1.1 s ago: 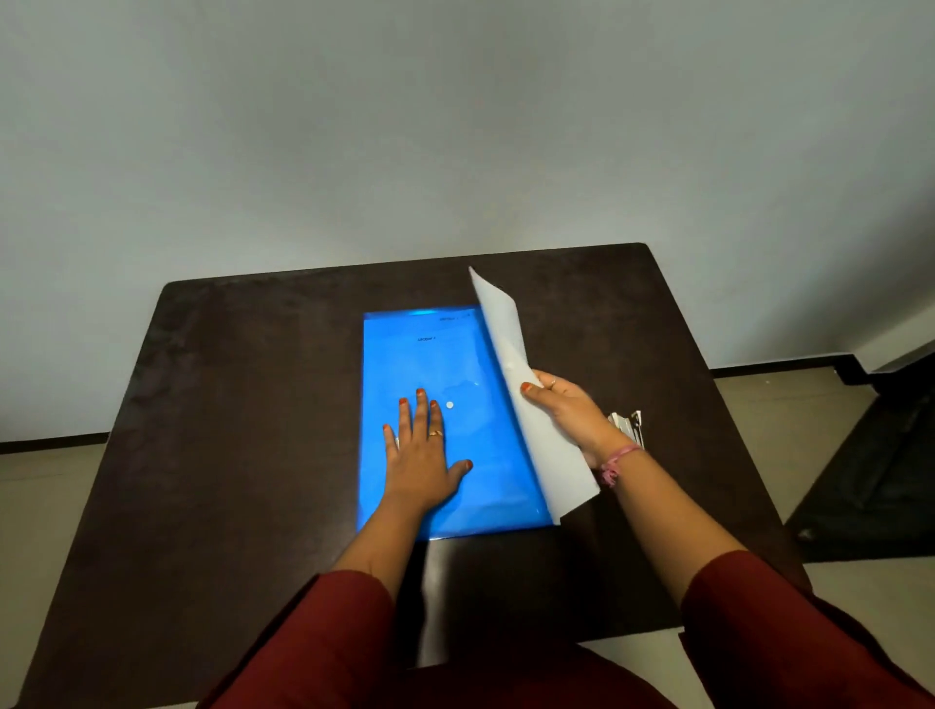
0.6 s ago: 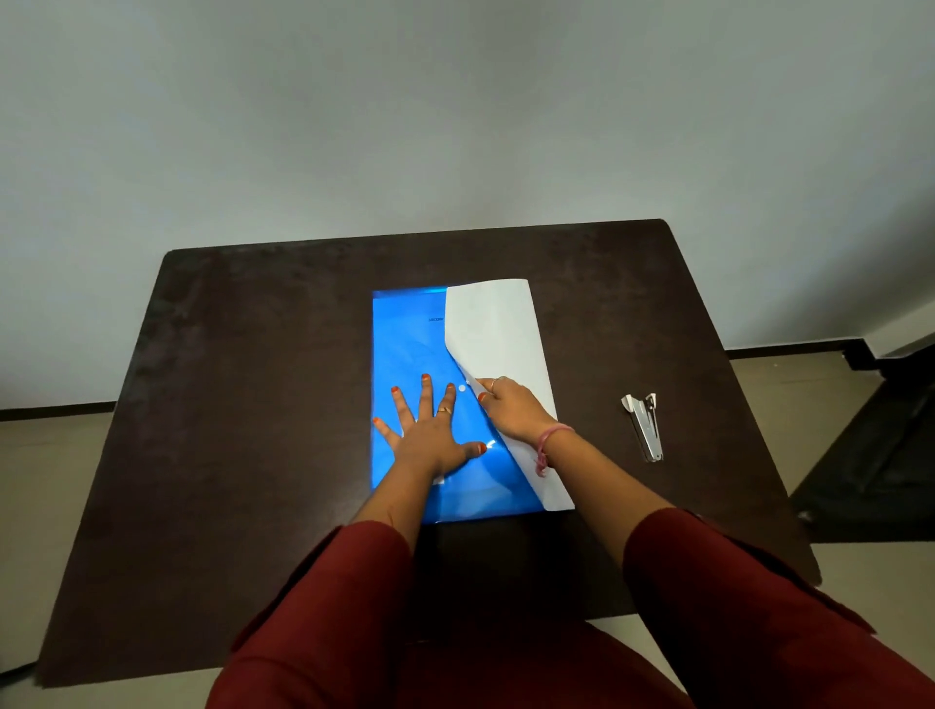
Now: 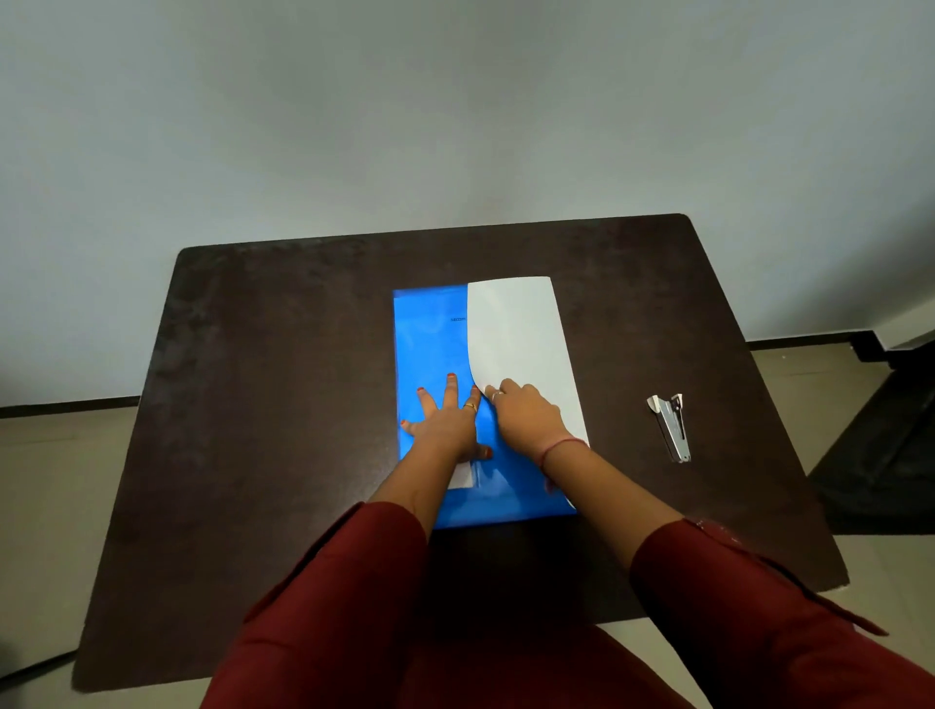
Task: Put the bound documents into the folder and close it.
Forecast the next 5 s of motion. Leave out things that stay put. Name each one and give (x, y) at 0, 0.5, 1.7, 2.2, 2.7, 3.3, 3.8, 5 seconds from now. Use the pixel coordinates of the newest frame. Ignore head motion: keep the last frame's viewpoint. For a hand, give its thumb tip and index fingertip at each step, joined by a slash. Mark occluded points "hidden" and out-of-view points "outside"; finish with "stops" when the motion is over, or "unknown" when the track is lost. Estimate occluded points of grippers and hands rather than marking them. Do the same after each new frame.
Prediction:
blue plastic folder with white flap: (485, 392) (484, 393) (481, 392) (479, 392) (479, 393) (483, 396) (487, 396) (427, 359)
silver metal stapler: (671, 427) (671, 427) (671, 427) (671, 427) (671, 427) (671, 427) (668, 422) (551, 378)
left hand: (492, 454)/(475, 385) (484, 450)/(470, 387) (486, 453)/(467, 382) (486, 451)/(466, 380) (484, 448)/(471, 384) (486, 447)/(477, 391) (544, 524)/(522, 443) (469, 474)/(455, 404)
right hand: (500, 405)/(491, 385) (478, 427)/(481, 379) (498, 383)/(495, 382) (476, 396)/(490, 401) (471, 416)/(479, 383) (553, 490)/(541, 457) (660, 437)/(681, 408) (546, 391)/(561, 363)

